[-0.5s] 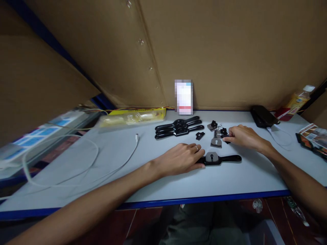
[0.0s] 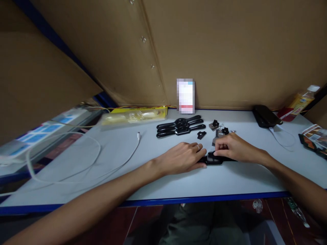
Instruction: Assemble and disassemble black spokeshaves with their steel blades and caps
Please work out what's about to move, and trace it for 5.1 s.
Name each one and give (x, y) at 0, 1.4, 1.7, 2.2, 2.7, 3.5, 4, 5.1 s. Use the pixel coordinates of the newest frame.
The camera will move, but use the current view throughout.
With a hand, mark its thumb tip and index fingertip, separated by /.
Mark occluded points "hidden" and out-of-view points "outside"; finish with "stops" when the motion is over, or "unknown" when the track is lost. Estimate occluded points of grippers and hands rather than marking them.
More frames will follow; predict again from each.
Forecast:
small silver screw: hidden hidden (233, 137) (215, 155) stops
right hand: (215, 154)/(221, 155) (235, 135)/(233, 137) (240, 139)/(237, 141) (214, 155)/(214, 156) (213, 154)/(213, 155) (213, 151)/(215, 154) (219, 149)/(209, 153) (220, 153)/(218, 158)

